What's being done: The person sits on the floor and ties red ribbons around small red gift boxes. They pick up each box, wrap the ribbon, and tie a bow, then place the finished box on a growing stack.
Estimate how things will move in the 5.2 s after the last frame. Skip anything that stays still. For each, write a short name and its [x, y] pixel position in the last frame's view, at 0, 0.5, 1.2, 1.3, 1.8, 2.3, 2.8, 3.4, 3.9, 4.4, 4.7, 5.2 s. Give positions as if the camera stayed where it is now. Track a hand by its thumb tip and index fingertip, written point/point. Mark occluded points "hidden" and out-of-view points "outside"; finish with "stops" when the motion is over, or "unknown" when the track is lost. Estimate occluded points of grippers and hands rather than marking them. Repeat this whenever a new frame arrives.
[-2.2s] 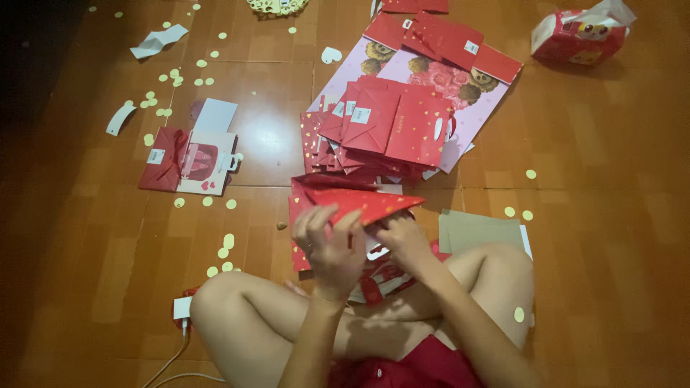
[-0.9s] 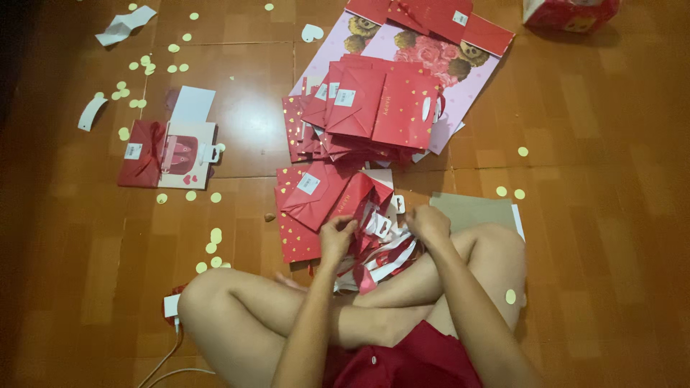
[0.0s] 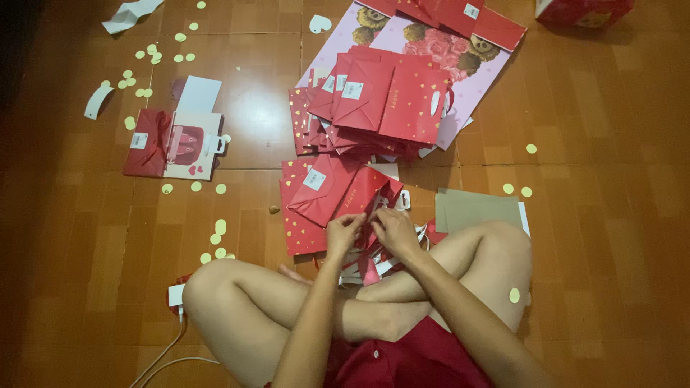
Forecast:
red gift bag with gold hearts and barcode label: [340, 193] [339, 192] [340, 193] [339, 193] [340, 195] [335, 199] [335, 206] [336, 208] [336, 208] [339, 210] [337, 211] [329, 219]
short white ribbon: hidden hidden hidden hidden [363, 219] [356, 220] [361, 229] [352, 216] [355, 215] [367, 236] stops
left hand: [364, 213]/[365, 217] [365, 223]/[365, 218] [366, 223]/[362, 223] [365, 222]/[362, 223] [336, 203]/[339, 204] [345, 202]/[348, 197] [344, 201]/[346, 192] [326, 198]/[324, 188] [335, 200]/[335, 196] [353, 209]/[350, 200] [358, 212]/[358, 206] [362, 214]/[361, 211]
right hand: [373, 224]/[376, 220] [373, 224]/[377, 221] [369, 218]/[376, 210] [371, 218]/[378, 207] [377, 215]/[383, 202] [379, 225]/[366, 220] [377, 219]/[377, 197] [372, 220]/[370, 215] [369, 224]/[377, 225] [381, 210]/[391, 188] [377, 212]/[382, 194] [374, 224]/[371, 204]

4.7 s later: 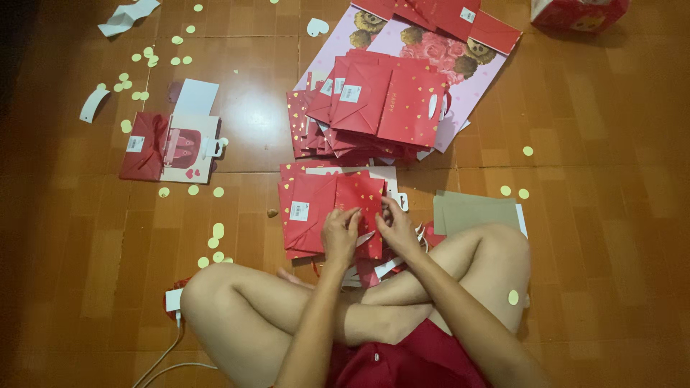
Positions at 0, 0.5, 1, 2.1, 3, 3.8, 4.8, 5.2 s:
red gift bag with gold hearts and barcode label: [335, 213] [327, 221] [325, 227] [326, 229] [336, 204] [359, 201] [396, 98] [396, 98]
red Happy Valentine's gift bag: [302, 253] [302, 253] [302, 253] [302, 253] [302, 253] [302, 253] [326, 214] [327, 213]
short white ribbon: [364, 237] [363, 240] hidden hidden [359, 205] [366, 207] [435, 114] [435, 114]
left hand: [357, 214]/[356, 208] [360, 217]/[359, 214] [361, 220]/[359, 218] [373, 222]/[360, 222] [346, 200]/[338, 213] [341, 195]/[341, 212] [370, 227]/[364, 210] [377, 230]/[358, 206]
right hand: [375, 214]/[380, 196] [372, 227]/[369, 207] [372, 228]/[368, 210] [372, 221]/[369, 219] [377, 237]/[364, 215] [375, 243]/[390, 190] [415, 170]/[433, 150] [375, 207]/[383, 184]

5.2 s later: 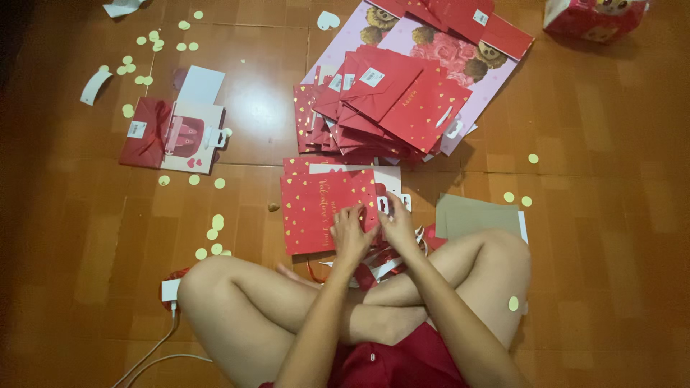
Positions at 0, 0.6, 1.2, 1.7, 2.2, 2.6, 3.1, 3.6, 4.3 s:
red satin ribbon: hidden hidden hidden hidden [393, 235] [374, 256] [374, 217] [366, 215] [357, 209]
left hand: [377, 229]/[359, 205] [357, 211]/[354, 206] [356, 209]/[355, 205] [358, 208]/[355, 203] [367, 214]/[360, 222] [365, 260]/[361, 252] [364, 230]/[360, 227] [358, 219]/[353, 202] [354, 209]/[352, 206]
right hand: [376, 206]/[385, 184] [415, 194]/[415, 185] [363, 273]/[362, 265] [362, 280]/[367, 271] [403, 237]/[399, 236] [386, 251]/[385, 246] [399, 223]/[399, 224] [376, 227]/[378, 204] [372, 211]/[374, 209]

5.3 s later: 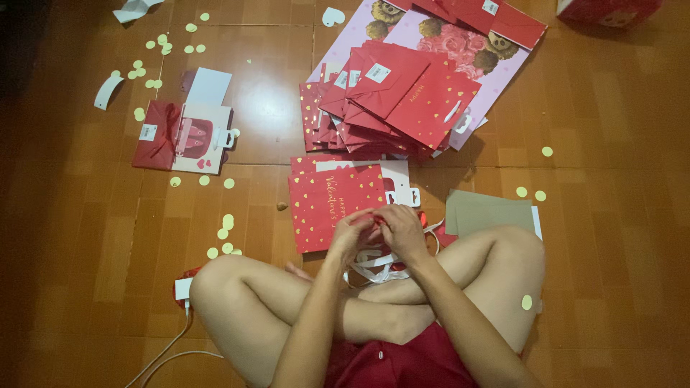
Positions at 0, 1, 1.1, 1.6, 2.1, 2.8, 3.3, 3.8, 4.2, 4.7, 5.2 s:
red satin ribbon: [377, 221] [375, 212] [375, 212] [368, 197] [348, 188] [337, 181] stops
left hand: [372, 218]/[375, 209] [369, 212]/[370, 206] [369, 212]/[370, 206] [353, 186]/[352, 175] [348, 205]/[344, 189] [371, 225]/[373, 220] [371, 223]/[372, 218] [372, 226]/[371, 223] [371, 220]/[370, 217] [370, 216]/[369, 213] [381, 220]/[368, 212]
right hand: [381, 223]/[377, 213] [383, 218]/[385, 215] [382, 219]/[384, 214] [382, 216]/[382, 213] [385, 223]/[385, 222] [393, 214]/[393, 211] [390, 216]/[390, 213] [388, 213]/[385, 210] [381, 213]/[384, 203] [382, 215]/[378, 207] [380, 221]/[384, 216]

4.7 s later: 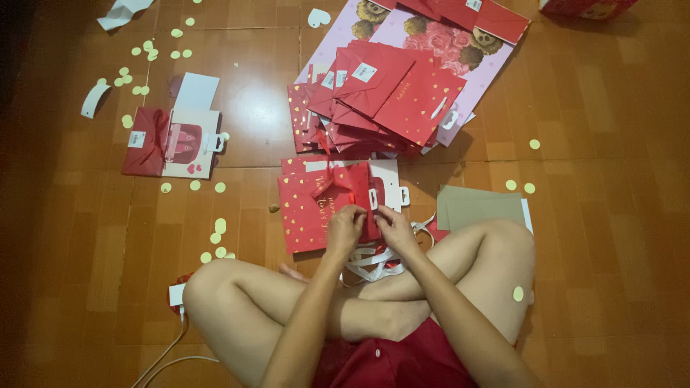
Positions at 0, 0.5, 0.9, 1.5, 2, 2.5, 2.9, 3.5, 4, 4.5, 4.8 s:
red satin ribbon: [329, 183] [330, 184] [370, 195] [354, 193] [357, 196] [350, 193] [346, 197] [345, 219] [355, 218] [358, 212] [358, 213]
left hand: [363, 215]/[362, 211] [374, 218]/[362, 211] [366, 213]/[359, 211] [357, 209]/[352, 201] [359, 204]/[352, 192] [356, 202]/[359, 204] [354, 194]/[356, 195] [328, 188]/[326, 175] [352, 200]/[351, 191] [355, 201]/[352, 196] [353, 202]/[349, 197]
right hand: [375, 213]/[371, 205] [373, 219]/[377, 215] [409, 189]/[404, 186] [370, 216]/[370, 200] [366, 221]/[363, 213] [366, 223]/[364, 218] [365, 226]/[364, 218] [379, 209]/[383, 194] [376, 204]/[378, 193] [368, 207]/[366, 188] [368, 209]/[365, 189]

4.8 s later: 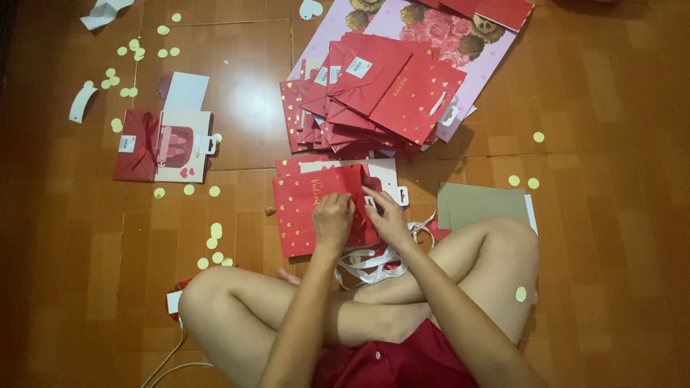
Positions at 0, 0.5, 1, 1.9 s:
red satin ribbon: [357, 211] [355, 202] [356, 204] [383, 200]
right hand: [367, 207]/[364, 187] [362, 212]/[357, 193] [371, 211]/[359, 199] [409, 193]/[407, 190]

